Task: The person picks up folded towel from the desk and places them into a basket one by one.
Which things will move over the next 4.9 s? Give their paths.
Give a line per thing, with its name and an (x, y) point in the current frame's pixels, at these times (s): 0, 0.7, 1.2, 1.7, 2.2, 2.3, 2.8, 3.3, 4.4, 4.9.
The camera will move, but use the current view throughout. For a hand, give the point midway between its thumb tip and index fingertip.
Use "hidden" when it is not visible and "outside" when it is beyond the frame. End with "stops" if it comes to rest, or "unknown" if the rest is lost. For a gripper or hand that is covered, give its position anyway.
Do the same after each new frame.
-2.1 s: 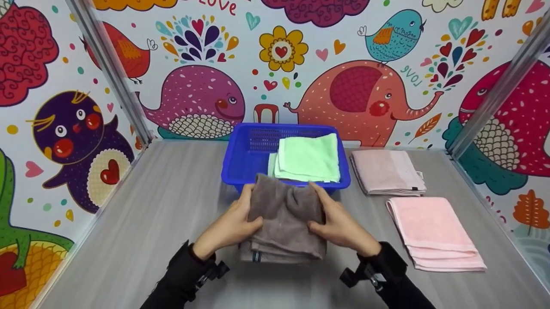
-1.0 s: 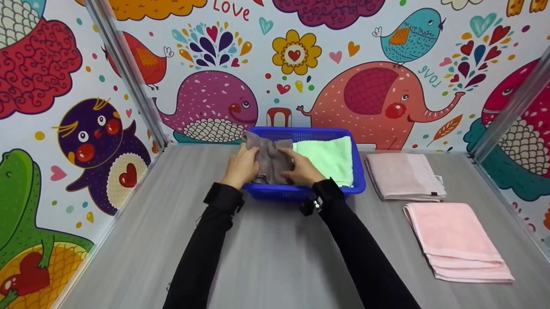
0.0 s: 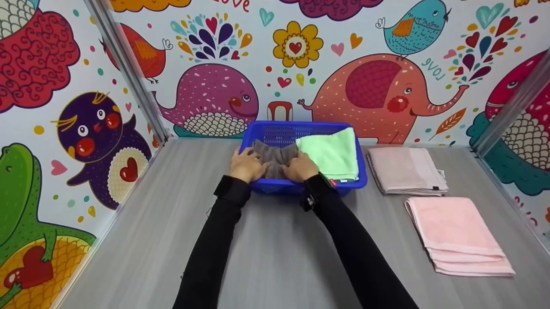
folded bright pink towel: (457, 234) (457, 234) (457, 234) (454, 234) (422, 234) (413, 234) (368, 238) (362, 240) (348, 242) (346, 242)
left hand: (265, 166) (255, 157) (254, 163) (254, 165) (255, 166) (255, 166) (256, 167) (256, 167) (256, 167) (268, 175)
right hand: (286, 170) (318, 165) (440, 195) (464, 225) (430, 226) (419, 225) (377, 228) (370, 229) (361, 231) (360, 230)

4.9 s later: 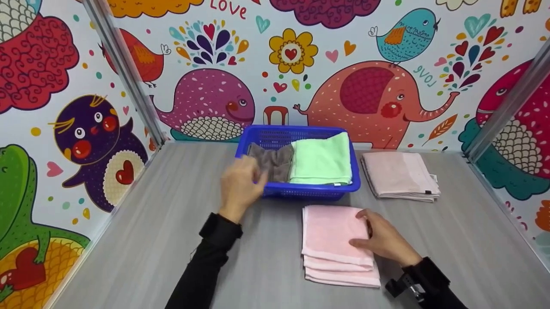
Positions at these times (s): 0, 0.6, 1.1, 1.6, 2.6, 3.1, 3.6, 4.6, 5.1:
folded bright pink towel: (339, 245) (339, 245) (340, 244) (340, 244) (346, 231) (336, 214) (294, 164) (266, 158) (268, 158)
left hand: (263, 178) (312, 241) (317, 235) (316, 232) (321, 220) (314, 208) (273, 166) (249, 167) (251, 173)
right hand: (353, 234) (353, 236) (350, 236) (348, 235) (359, 220) (350, 206) (313, 165) (279, 170) (280, 174)

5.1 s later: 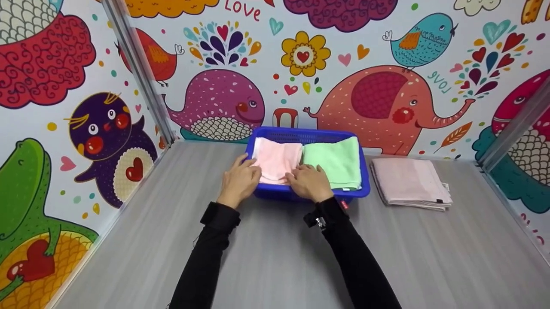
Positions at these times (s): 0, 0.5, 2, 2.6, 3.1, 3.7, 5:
folded pale mauve towel with black tag: (411, 183) (411, 183) (409, 184) (414, 234) (410, 242) (334, 248) (335, 246)
left hand: (259, 174) (261, 169) (261, 171) (261, 171) (262, 171) (261, 171) (313, 228)
right hand: (289, 177) (290, 176) (405, 199) (416, 249) (424, 240) (351, 244) (348, 242)

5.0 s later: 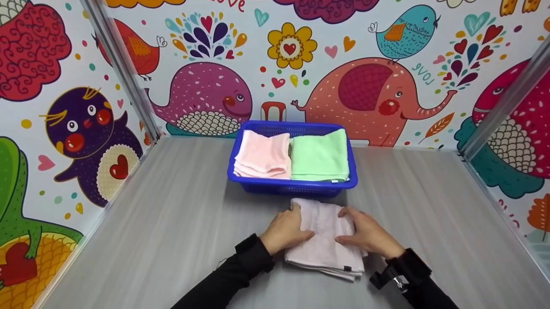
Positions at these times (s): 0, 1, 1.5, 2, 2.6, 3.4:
folded pale mauve towel with black tag: (324, 237) (332, 197) (291, 154) (267, 149) (267, 152) (270, 154)
left hand: (303, 221) (303, 188) (268, 157) (244, 154) (250, 162) (254, 164)
right hand: (337, 233) (351, 192) (314, 158) (288, 154) (286, 165) (287, 165)

